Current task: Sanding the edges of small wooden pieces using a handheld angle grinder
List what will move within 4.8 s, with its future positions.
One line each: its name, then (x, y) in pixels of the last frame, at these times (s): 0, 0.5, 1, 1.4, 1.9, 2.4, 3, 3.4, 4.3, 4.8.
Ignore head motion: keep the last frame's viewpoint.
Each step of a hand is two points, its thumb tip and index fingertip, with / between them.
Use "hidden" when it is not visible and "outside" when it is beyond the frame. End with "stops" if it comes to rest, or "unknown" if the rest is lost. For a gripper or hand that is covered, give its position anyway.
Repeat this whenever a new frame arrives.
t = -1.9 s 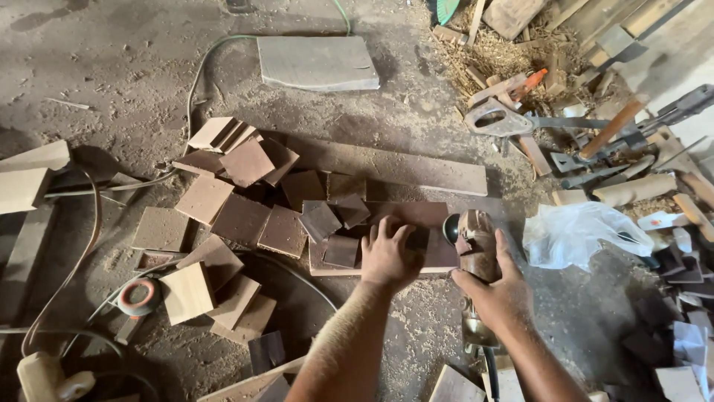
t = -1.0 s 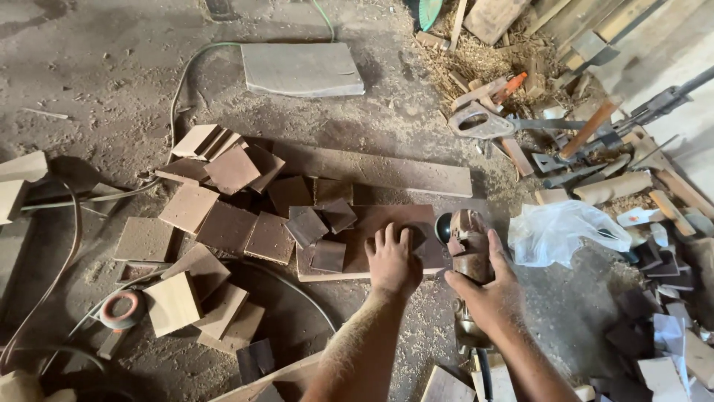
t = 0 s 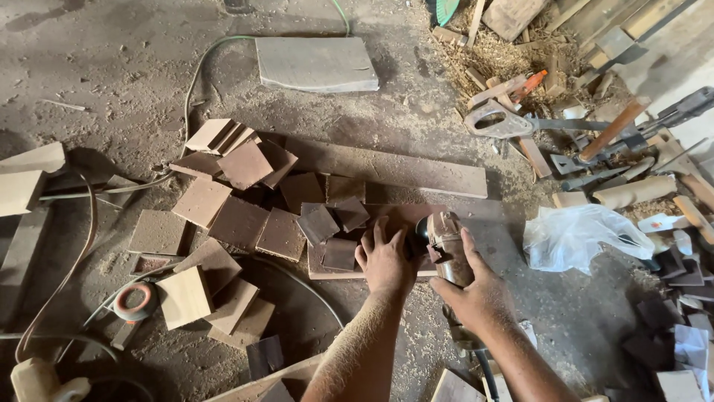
angle grinder: (454, 266) (455, 264) (459, 260) (458, 262) (456, 257) (455, 256) (448, 263) (449, 259) (509, 272) (510, 273)
left hand: (422, 254)/(409, 229) (419, 252)/(405, 229) (418, 257)/(405, 230) (420, 258)/(405, 231) (416, 259)/(403, 233) (415, 259)/(403, 234) (417, 255)/(404, 232) (420, 255)/(405, 232) (403, 244)/(408, 233) (429, 249)/(419, 238)
right hand: (436, 283)/(470, 229) (431, 279)/(466, 226) (432, 273)/(464, 225) (431, 275)/(462, 228) (431, 268)/(464, 219) (428, 268)/(458, 219) (430, 282)/(461, 227) (426, 273)/(458, 222) (487, 274)/(538, 236) (491, 277)/(541, 235)

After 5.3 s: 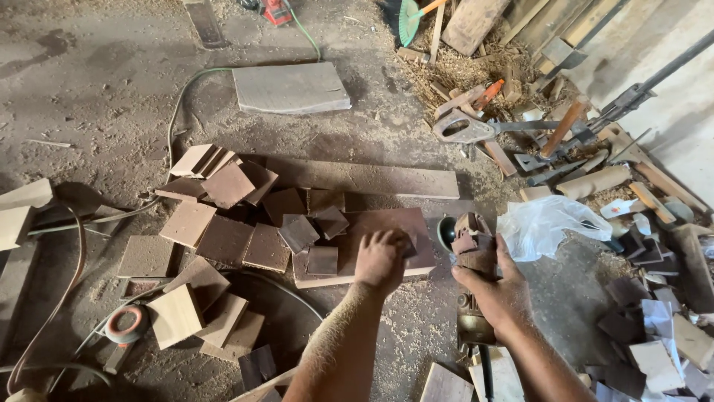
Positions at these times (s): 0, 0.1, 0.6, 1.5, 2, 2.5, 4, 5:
angle grinder: (475, 269) (474, 269) (473, 267) (535, 252) (529, 302) (492, 292) (427, 270) (435, 263)
small dark wood square: (322, 260) (322, 260) (322, 260) (322, 260) (335, 266) (376, 249) (382, 258) (385, 249)
left hand: (405, 254)/(409, 242) (400, 250)/(405, 237) (400, 250)/(403, 234) (459, 309)/(467, 290) (352, 269)/(324, 259) (388, 251)/(386, 246) (390, 255)/(383, 247) (389, 258)/(383, 245)
right hand: (458, 273)/(488, 231) (457, 272)/(492, 231) (455, 269)/(480, 231) (522, 252)/(522, 221) (527, 316)/(532, 258) (479, 305)/(505, 244) (413, 293)/(428, 230) (417, 281)/(435, 217)

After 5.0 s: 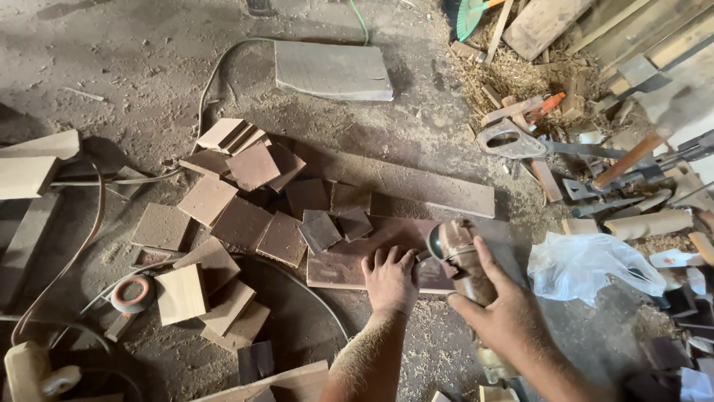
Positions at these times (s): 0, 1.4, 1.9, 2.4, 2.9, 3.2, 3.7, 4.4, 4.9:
angle grinder: (474, 285) (495, 280) (471, 288) (475, 282) (513, 291) (484, 291) (463, 291) (496, 286) (460, 290)
right hand: (452, 301)/(481, 235) (471, 300)/(505, 237) (452, 310)/(477, 245) (455, 297)/(485, 235) (490, 302)/(528, 240) (463, 310)/(494, 243) (446, 313)/(469, 247) (473, 298)/(510, 236) (441, 312)/(466, 247)

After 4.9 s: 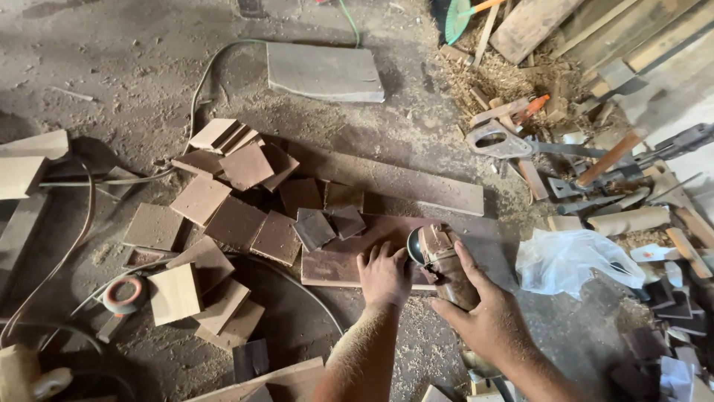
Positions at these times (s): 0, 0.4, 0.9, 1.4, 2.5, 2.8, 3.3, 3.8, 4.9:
angle grinder: (455, 286) (485, 279) (478, 291) (453, 283) (459, 282) (459, 281) (487, 279) (498, 292) (463, 283)
right hand: (438, 307)/(460, 244) (462, 287)/(499, 232) (458, 309)/(490, 246) (435, 302)/(459, 240) (441, 300)/(466, 237) (441, 299)/(467, 237) (465, 287)/(499, 231) (475, 304)/(510, 246) (445, 299)/(472, 235)

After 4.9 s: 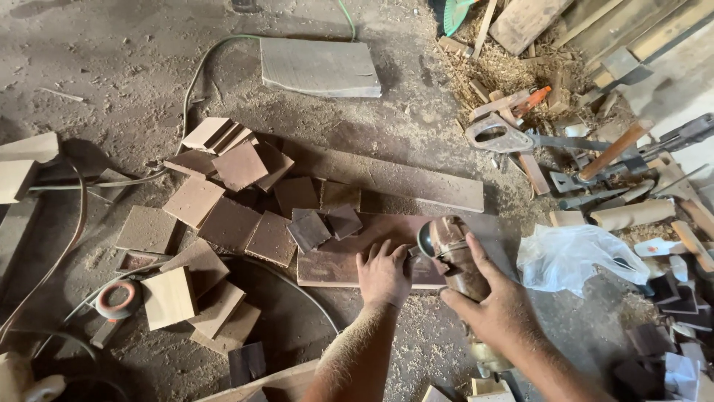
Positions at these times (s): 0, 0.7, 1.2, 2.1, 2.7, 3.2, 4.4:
angle grinder: (464, 280) (479, 276) (494, 293) (442, 271) (427, 267) (419, 265) (419, 269)
small dark wood square: (411, 254) (414, 251) (412, 250) (401, 250) (397, 251) (392, 250) (391, 248)
left hand: (415, 258)/(409, 249) (412, 260)/(407, 250) (404, 272)/(406, 239) (401, 259)/(404, 258) (399, 260)/(400, 262) (392, 262)/(396, 264) (391, 263)/(395, 265)
right hand: (445, 297)/(473, 232) (455, 287)/(489, 229) (475, 301)/(514, 247) (419, 276)/(459, 231) (405, 274)/(440, 229) (394, 275)/(426, 228) (393, 278)/(428, 230)

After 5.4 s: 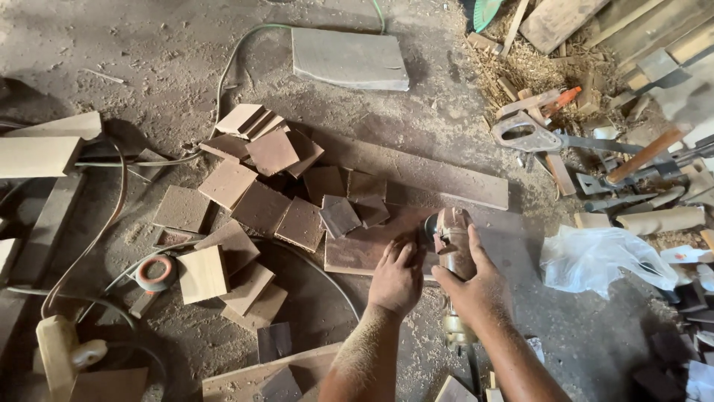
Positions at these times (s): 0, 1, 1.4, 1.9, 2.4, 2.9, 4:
angle grinder: (456, 262) (450, 262) (455, 262) (455, 262) (448, 260) (471, 260) (516, 278)
small dark wood square: (413, 242) (412, 244) (413, 244) (414, 245) (413, 245) (422, 244) (449, 250)
left hand: (418, 265)/(425, 247) (421, 268)/(427, 245) (420, 268)/(427, 245) (420, 266)/(426, 247) (420, 268)/(425, 247) (422, 273)/(427, 251) (458, 270)/(441, 241)
right hand: (434, 268)/(472, 225) (426, 268)/(462, 224) (432, 271)/(467, 227) (429, 270)/(464, 225) (427, 267)/(461, 223) (448, 265)/(484, 225) (491, 276)/(542, 241)

